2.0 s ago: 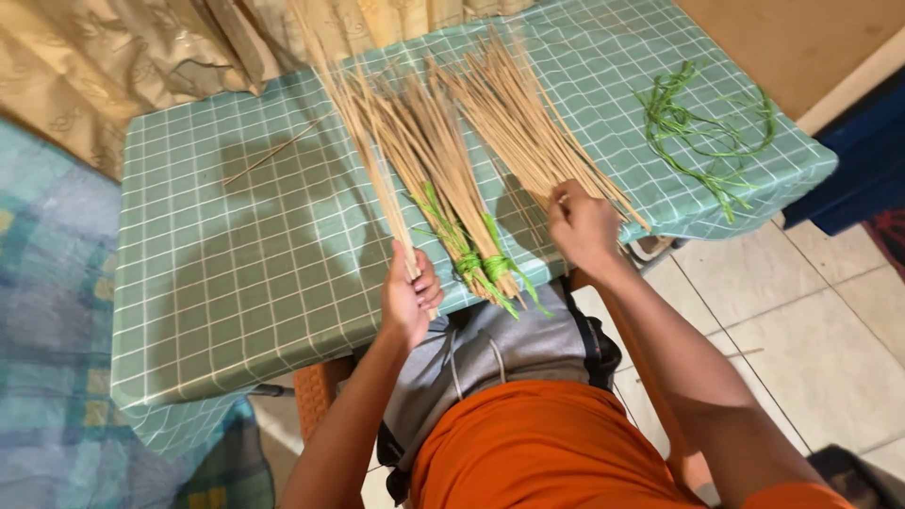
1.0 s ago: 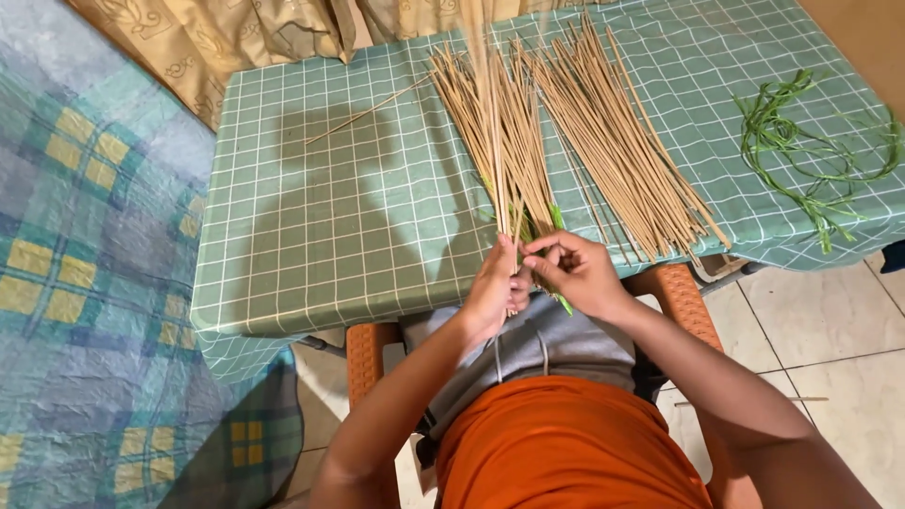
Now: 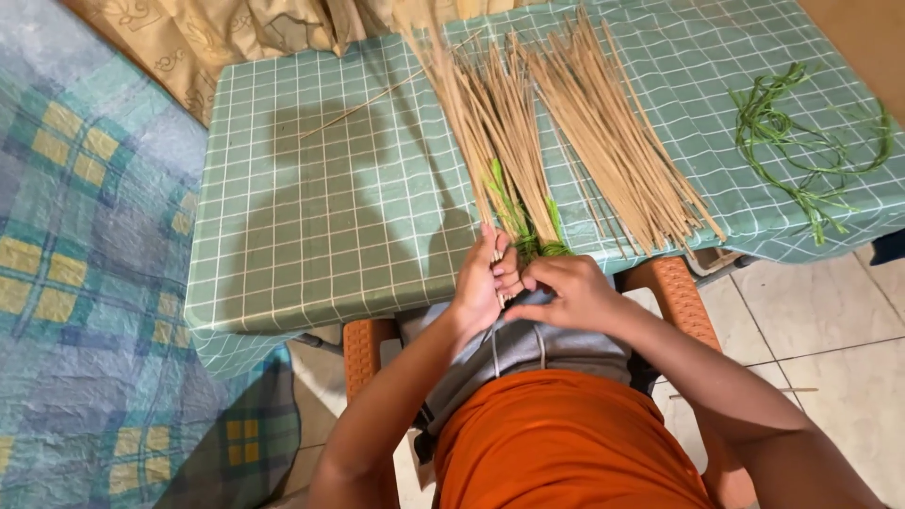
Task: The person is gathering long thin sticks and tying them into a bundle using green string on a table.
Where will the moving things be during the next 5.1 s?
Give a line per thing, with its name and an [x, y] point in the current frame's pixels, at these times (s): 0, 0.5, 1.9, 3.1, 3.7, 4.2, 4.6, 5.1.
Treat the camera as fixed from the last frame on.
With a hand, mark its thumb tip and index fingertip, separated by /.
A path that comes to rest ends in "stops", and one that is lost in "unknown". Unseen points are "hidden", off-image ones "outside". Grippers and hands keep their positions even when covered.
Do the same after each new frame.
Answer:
bunch of long thin sticks: [460, 141] [422, 121] [417, 124] [468, 153] [441, 126] [441, 126] [439, 128] [491, 149]
single thin stick: hidden hidden hidden hidden hidden hidden [618, 105] [503, 171]
left hand: [480, 223]/[501, 248] [450, 216]/[476, 246] [449, 212]/[474, 240] [471, 221]/[499, 255] [457, 216]/[481, 250] [457, 217]/[481, 252] [458, 216]/[485, 248] [506, 228]/[517, 249]
right hand: [508, 311]/[530, 291] [526, 264]/[554, 260] [619, 203]/[620, 192] [525, 281]/[542, 277] [635, 207]/[637, 181] [631, 205]/[640, 205] [626, 187]/[629, 179] [520, 274]/[518, 281]

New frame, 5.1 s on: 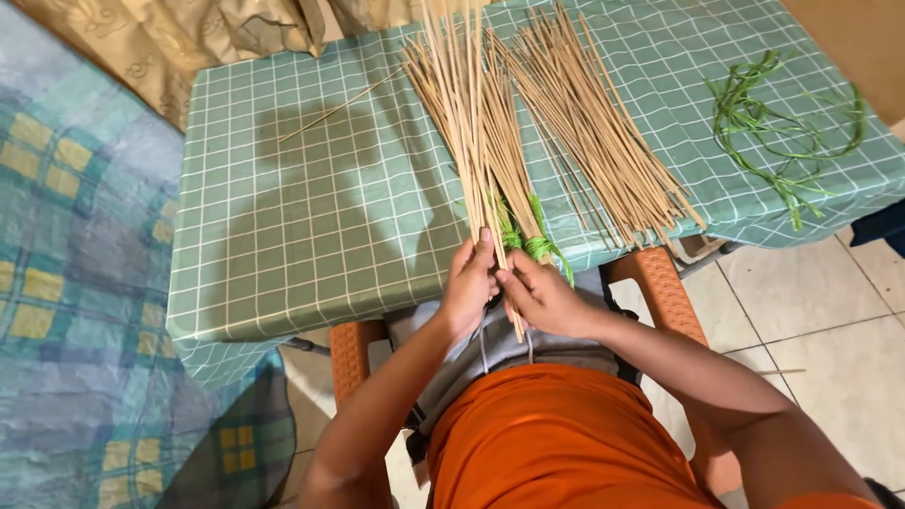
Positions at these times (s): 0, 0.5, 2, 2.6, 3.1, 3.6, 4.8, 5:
bunch of long thin sticks: [468, 148] [455, 153] [418, 154] [393, 118] [383, 110] [395, 123] [398, 162] [423, 161]
single thin stick: hidden hidden hidden hidden hidden [606, 108] [394, 183] hidden
left hand: [486, 228]/[499, 248] [482, 225]/[496, 244] [432, 218]/[464, 257] [419, 214]/[448, 253] [416, 214]/[445, 252] [419, 210]/[449, 250] [411, 208]/[450, 243] [433, 221]/[470, 262]
right hand: [503, 273]/[502, 280] [499, 283]/[498, 290] [493, 294]/[498, 293] [617, 183]/[632, 182] [633, 191]/[636, 158] [616, 189]/[618, 179] [491, 326]/[489, 313] [497, 304]/[502, 301]

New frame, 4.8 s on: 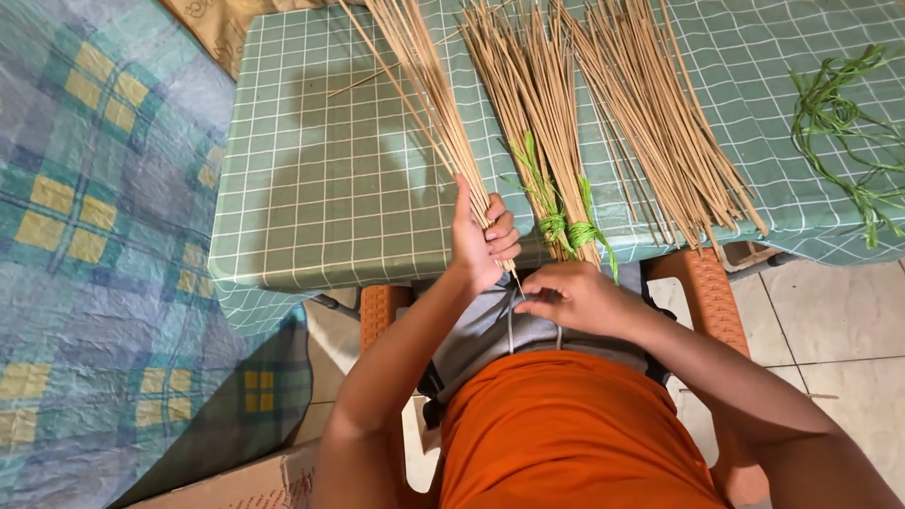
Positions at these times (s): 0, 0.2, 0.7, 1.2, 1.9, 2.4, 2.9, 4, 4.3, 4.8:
bunch of long thin sticks: [448, 127] [473, 129] [490, 111] [450, 81] [454, 85] [489, 118] [490, 117] [472, 122] [448, 98] [435, 85]
single thin stick: hidden hidden hidden hidden hidden [533, 129] [497, 151] hidden hidden hidden
left hand: [455, 176]/[490, 217] [477, 192]/[509, 239] [493, 190]/[515, 238] [464, 177]/[487, 221] [466, 177]/[490, 221] [530, 194]/[536, 222] [515, 191]/[519, 231] [476, 188]/[506, 236] [462, 182]/[492, 227] [458, 180]/[489, 224]
right hand: [522, 307]/[522, 294] [529, 286]/[535, 283] [527, 288]/[548, 280] [694, 184]/[694, 166] [694, 182]/[711, 151] [547, 259]/[538, 237] [536, 276]/[529, 247] [530, 282]/[536, 285] [621, 192]/[626, 193] [689, 185]/[690, 171]

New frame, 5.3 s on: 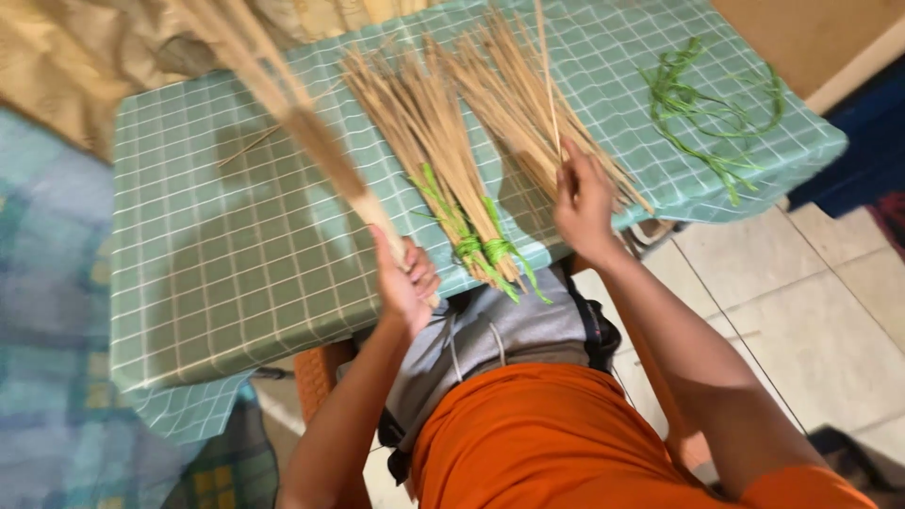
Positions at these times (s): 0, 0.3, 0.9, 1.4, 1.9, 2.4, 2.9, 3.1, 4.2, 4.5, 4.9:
bunch of long thin sticks: [321, 147] [377, 163] [357, 175] [381, 166] [346, 144] [380, 152] [413, 153] [398, 165] [360, 156] [325, 140] [319, 136]
single thin stick: [549, 85] [400, 160] [363, 195] hidden hidden hidden hidden hidden hidden hidden hidden
single thin stick: hidden hidden hidden hidden hidden [555, 89] [434, 171] [415, 169] hidden hidden hidden
left hand: [368, 226]/[408, 261] [443, 233]/[452, 247] [361, 234]/[413, 262] [384, 229]/[426, 265] [370, 226]/[412, 262] [385, 219]/[425, 253] [462, 230]/[469, 253] [432, 227]/[447, 258] [385, 236]/[428, 257] [368, 230]/[408, 249] [368, 227]/[406, 248]
right hand: [561, 173]/[564, 139] [472, 264]/[483, 231] [457, 349]/[458, 329] [495, 232]/[502, 230] [573, 190]/[567, 157] [558, 175]/[559, 165] [460, 286]/[456, 279] [459, 310]/[460, 291] [454, 327]/[463, 314] [540, 189]/[548, 186] [576, 185]/[581, 187]

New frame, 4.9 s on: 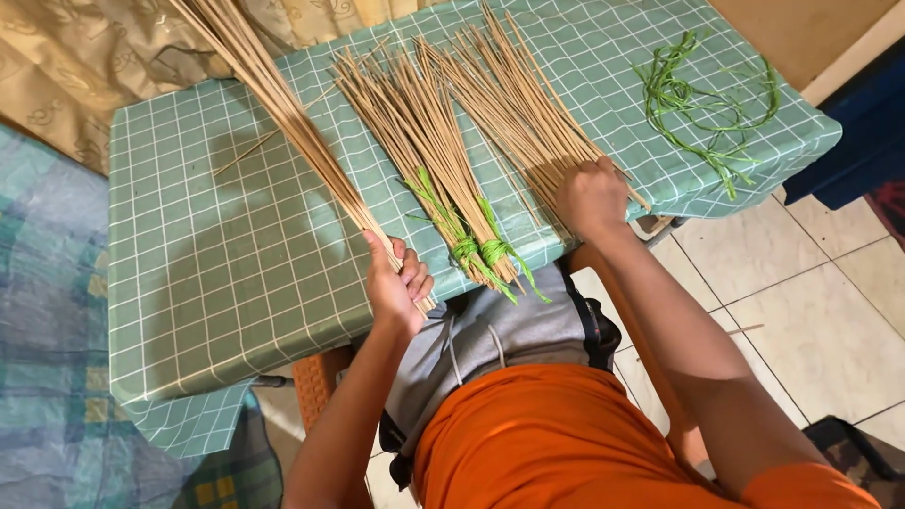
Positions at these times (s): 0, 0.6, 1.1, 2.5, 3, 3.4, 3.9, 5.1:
bunch of long thin sticks: [308, 146] [370, 166] [375, 177] [372, 165] [313, 155] [328, 149] [329, 150] [406, 171]
single thin stick: hidden [454, 162] [389, 184] hidden hidden hidden hidden hidden
left hand: [360, 235]/[400, 255] [387, 236]/[429, 255] [411, 234]/[438, 259] [396, 246]/[437, 267] [359, 239]/[400, 258] [368, 237]/[406, 257] [370, 237]/[407, 257] [439, 240]/[458, 255]
right hand: [569, 186]/[575, 187] [490, 244]/[482, 242] [452, 330]/[450, 297] [461, 324]/[457, 301] [558, 175]/[564, 179] [564, 191]/[573, 175] [573, 172]/[569, 144] [447, 292]/[446, 292]

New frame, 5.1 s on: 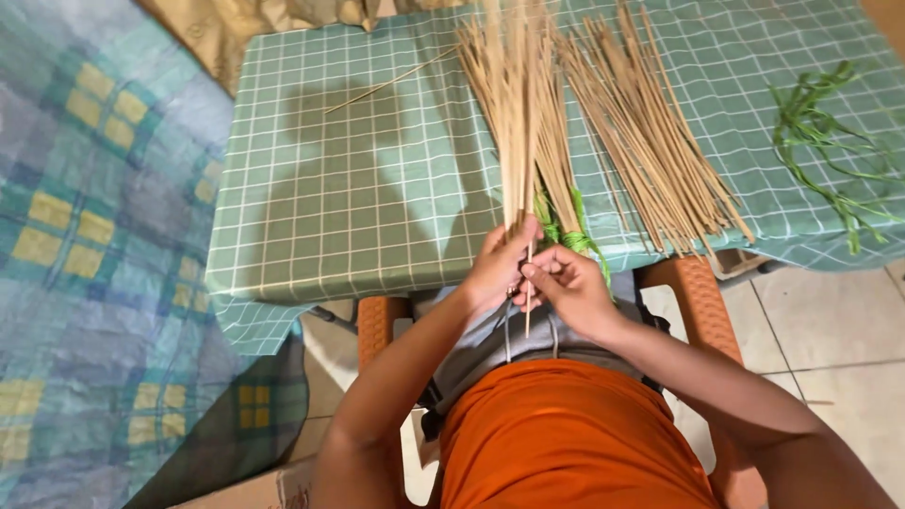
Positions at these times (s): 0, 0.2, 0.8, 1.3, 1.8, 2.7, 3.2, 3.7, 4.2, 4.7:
bunch of long thin sticks: [516, 139] [513, 135] [453, 139] [449, 139] [477, 143] [475, 133] [451, 111] [447, 106] [469, 110] [515, 133]
single thin stick: [530, 170] [521, 163] [466, 160] [464, 161] hidden hidden hidden hidden hidden hidden
single thin stick: hidden hidden hidden hidden hidden hidden hidden hidden [583, 87] [521, 153]
left hand: [532, 214]/[542, 234] [523, 206]/[533, 236] [442, 193]/[489, 215] [453, 188]/[485, 220] [481, 203]/[506, 244] [484, 205]/[509, 239] [467, 192]/[492, 224] [467, 193]/[491, 226] [483, 196]/[502, 231] [535, 216]/[530, 236]
right hand: [524, 267]/[522, 267] [524, 275]/[526, 261] [511, 330]/[507, 300] [508, 324]/[518, 307] [522, 298]/[539, 294] [528, 296]/[527, 292] [639, 204]/[650, 188] [659, 194]/[667, 170] [629, 197]/[625, 176] [541, 253]/[538, 235]

